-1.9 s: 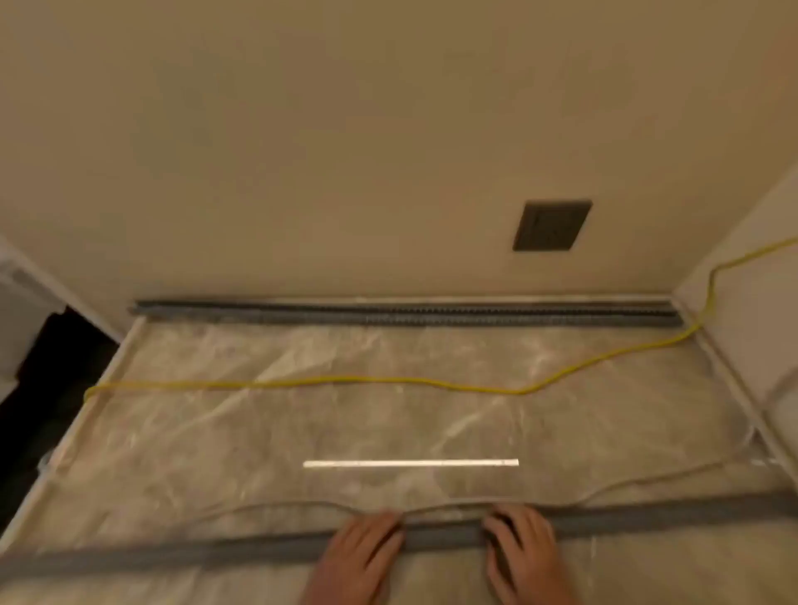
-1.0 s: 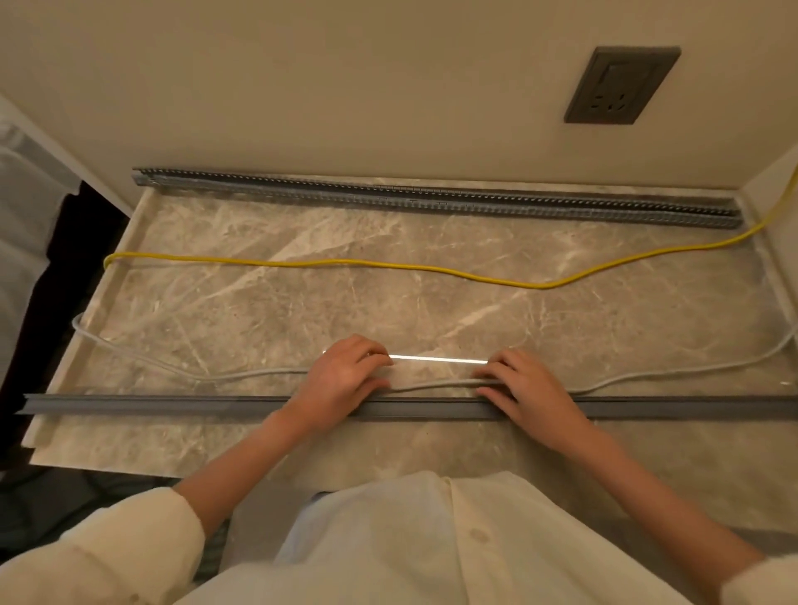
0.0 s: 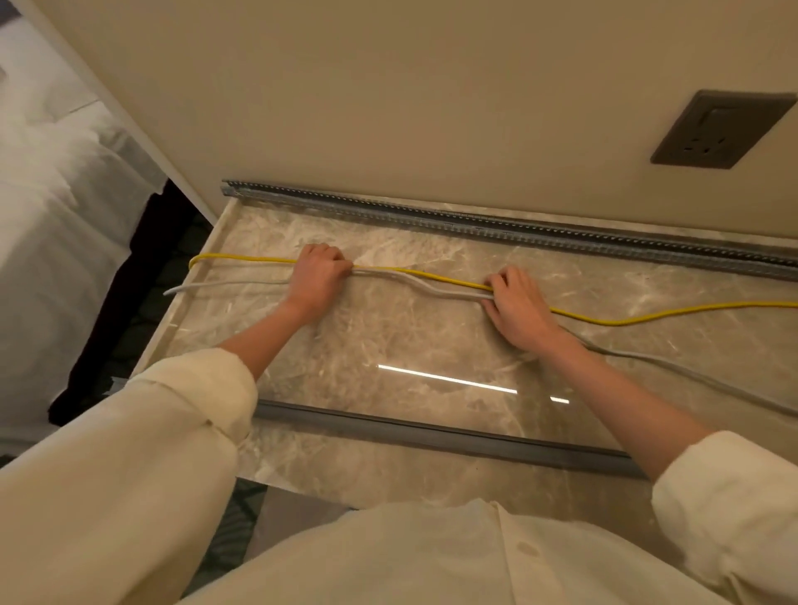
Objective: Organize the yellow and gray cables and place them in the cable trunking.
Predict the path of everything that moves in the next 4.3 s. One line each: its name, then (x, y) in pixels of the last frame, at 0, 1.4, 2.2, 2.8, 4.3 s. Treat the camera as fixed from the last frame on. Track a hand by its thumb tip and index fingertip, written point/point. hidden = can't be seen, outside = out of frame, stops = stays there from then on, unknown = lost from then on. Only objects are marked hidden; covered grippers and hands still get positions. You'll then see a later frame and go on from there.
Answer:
yellow cable: (468, 283) (403, 213) (575, 289) (632, 236) (614, 223)
gray cable: (443, 293) (394, 216) (554, 289) (598, 239) (563, 226)
left hand: (343, 269)/(347, 266) (255, 191)/(265, 200) (541, 291)/(545, 262) (549, 238)/(558, 227) (616, 254)/(637, 232)
right hand: (485, 298)/(489, 284) (428, 233)/(438, 232) (608, 315)/(628, 305) (734, 262)/(749, 258) (722, 253)/(721, 251)

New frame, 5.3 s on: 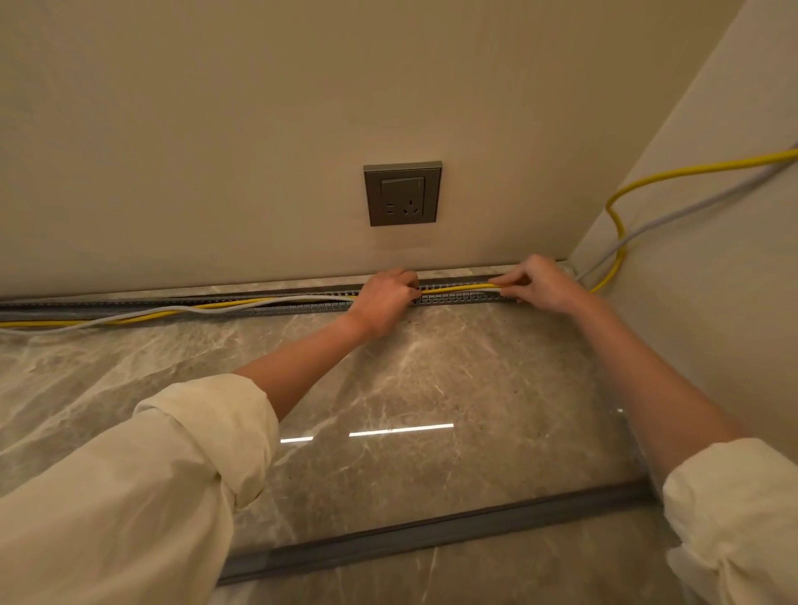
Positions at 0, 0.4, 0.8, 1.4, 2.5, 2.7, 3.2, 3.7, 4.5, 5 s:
yellow cable: (343, 299) (343, 298) (366, 297) (369, 299) (370, 297) (368, 297) (364, 300) (320, 310) (252, 310) (204, 312)
gray cable: (330, 297) (330, 298) (336, 298) (337, 300) (340, 298) (337, 299) (337, 299) (306, 309) (253, 313) (236, 312)
gray slotted cable trunking: (274, 306) (274, 306) (274, 306) (274, 306) (274, 306) (274, 306) (274, 306) (276, 311) (263, 309) (244, 313)
left hand: (406, 299)/(412, 297) (409, 296)/(414, 293) (453, 294)/(474, 275) (468, 288)/(472, 279) (435, 299)/(472, 276) (437, 298)/(473, 275) (438, 298)/(467, 280) (388, 307)/(397, 282) (168, 328)/(177, 305) (144, 313)/(155, 305)
right hand: (503, 294)/(494, 284) (516, 283)/(515, 277) (525, 279)/(517, 281) (555, 297)/(553, 283) (585, 277)/(575, 278) (583, 273)/(573, 275) (568, 294)/(558, 288) (487, 307)/(485, 291) (290, 320)/(291, 313) (288, 343)/(281, 313)

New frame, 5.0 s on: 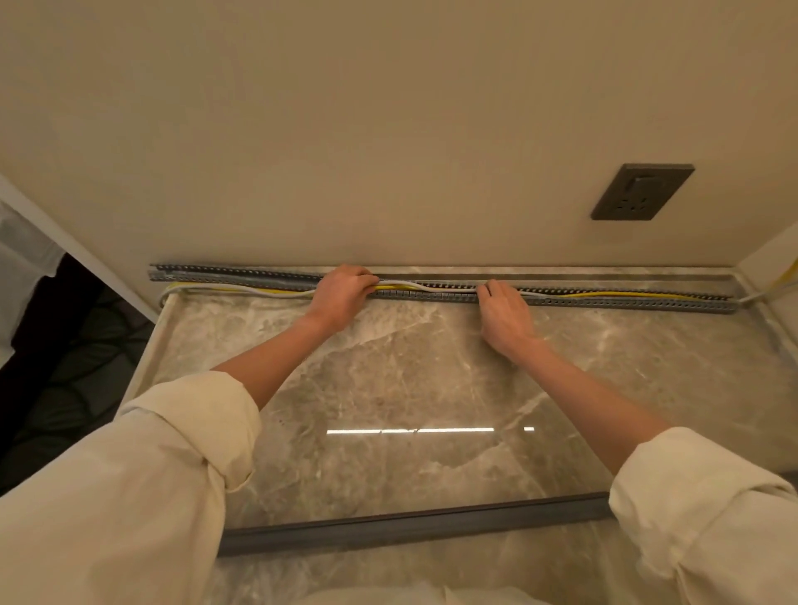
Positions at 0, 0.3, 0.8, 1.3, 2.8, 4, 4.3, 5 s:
yellow cable: (418, 288) (413, 288) (393, 290) (447, 292) (419, 293) (377, 289) stops
gray cable: (449, 291) (446, 291) (437, 291) (452, 293) (405, 291) (376, 285) stops
gray slotted cable trunking: (436, 294) (434, 294) (430, 294) (432, 294) (390, 294) stops
left hand: (372, 285)/(375, 279) (371, 276)/(372, 278) (360, 282)/(371, 281) (355, 280)/(360, 281) (293, 282)/(290, 279) (204, 271)/(215, 262) (218, 277)/(214, 261) (166, 299)/(173, 299)
right hand: (490, 323)/(482, 295) (484, 315)/(476, 292) (458, 313)/(460, 294) (401, 296)/(397, 288) (337, 295)/(330, 289) (267, 281)/(245, 263) (263, 276)/(249, 273) (258, 270)/(254, 278)

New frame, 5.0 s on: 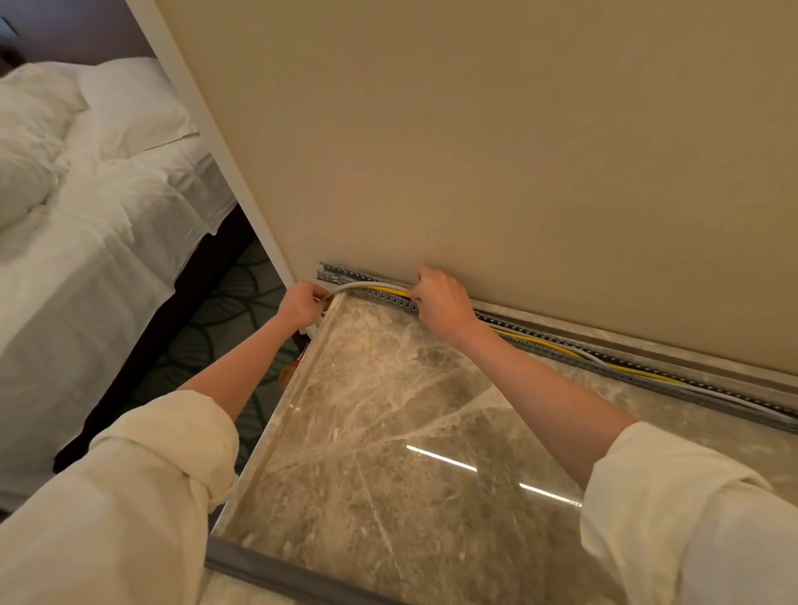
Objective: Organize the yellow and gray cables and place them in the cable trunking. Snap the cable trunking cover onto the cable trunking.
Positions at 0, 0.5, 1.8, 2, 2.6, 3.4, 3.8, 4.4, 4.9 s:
yellow cable: (542, 343) (543, 345) (548, 349) (552, 349) (550, 349) (640, 373) stops
gray cable: (542, 338) (541, 340) (545, 342) (547, 342) (546, 340) (623, 350) stops
gray trunking cover strip: (324, 589) (324, 589) (324, 589) (324, 589) (324, 589) (324, 589) (324, 589) outside outside
left hand: (328, 301)/(332, 301) (306, 270)/(313, 273) (333, 261)/(336, 267) (327, 263)/(334, 270) (335, 283)/(332, 280) (463, 345)/(470, 318) outside/(640, 553) outside (657, 575)/(647, 558)
right hand: (428, 296)/(420, 303) (431, 299)/(419, 304) (436, 309)/(425, 306) (440, 309)/(430, 305) (443, 312)/(424, 304) (616, 372)/(615, 339) (783, 525)/(793, 477) outside outside

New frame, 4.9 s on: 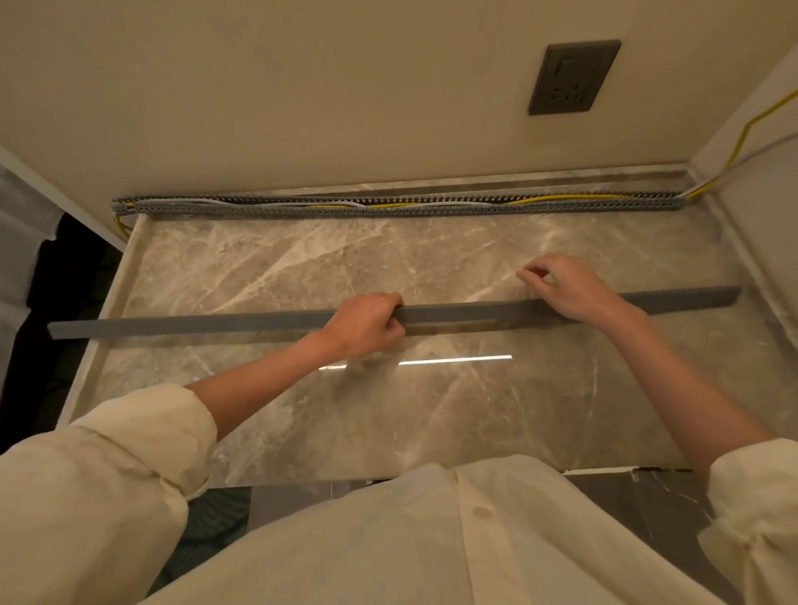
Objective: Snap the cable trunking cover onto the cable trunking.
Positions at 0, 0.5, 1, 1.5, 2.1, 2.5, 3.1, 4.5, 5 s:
gray slotted cable trunking: (401, 206) (401, 206) (401, 206) (401, 206) (401, 206) (401, 206) (401, 206) (430, 212) (436, 196)
gray trunking cover strip: (399, 317) (420, 228) (460, 187) (484, 161) (507, 159) (526, 149) (533, 148) (562, 129) (593, 102)
left hand: (395, 320)/(394, 315) (377, 228)/(370, 244) (478, 225)/(465, 208) (495, 200)/(498, 184) (541, 206)/(543, 185) (600, 202)/(599, 188) (600, 201)/(596, 193) (625, 193)/(617, 186) (642, 171)/(632, 177)
right hand: (518, 273)/(520, 274) (578, 267)/(571, 250) (572, 219)/(568, 202) (634, 198)/(630, 177) (647, 206)/(643, 197) (648, 208)/(643, 198) (653, 208)/(656, 201) (677, 195)/(678, 181) (701, 182)/(702, 166)

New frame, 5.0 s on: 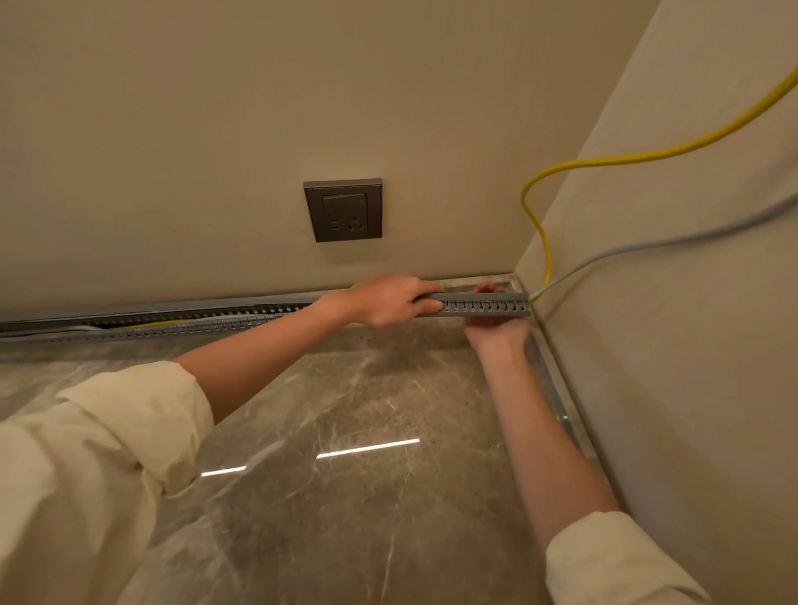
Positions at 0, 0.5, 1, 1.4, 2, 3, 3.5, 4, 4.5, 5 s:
gray slotted cable trunking: (237, 319) (237, 331) (241, 335) (241, 334) (244, 333) (220, 336) (220, 339) (198, 337) (188, 341) (166, 343)
gray trunking cover strip: (237, 303) (237, 310) (241, 317) (241, 315) (245, 314) (215, 319) (216, 324) (190, 323) (176, 328) (169, 328)
left hand: (439, 302)/(436, 303) (440, 319)/(430, 303) (429, 323)/(427, 311) (428, 320)/(426, 307) (427, 322)/(424, 312) (357, 322)/(340, 305) (357, 328)/(345, 306) (228, 335)/(220, 313) (173, 341)/(175, 317) (169, 344)/(169, 324)
right hand: (509, 305)/(500, 294) (495, 294)/(494, 299) (498, 295)/(499, 304) (523, 315)/(506, 300) (514, 311)/(500, 305) (511, 290)/(476, 281) (408, 301)/(421, 309) (413, 298)/(423, 311) (303, 317)/(325, 285) (194, 329)/(204, 313)

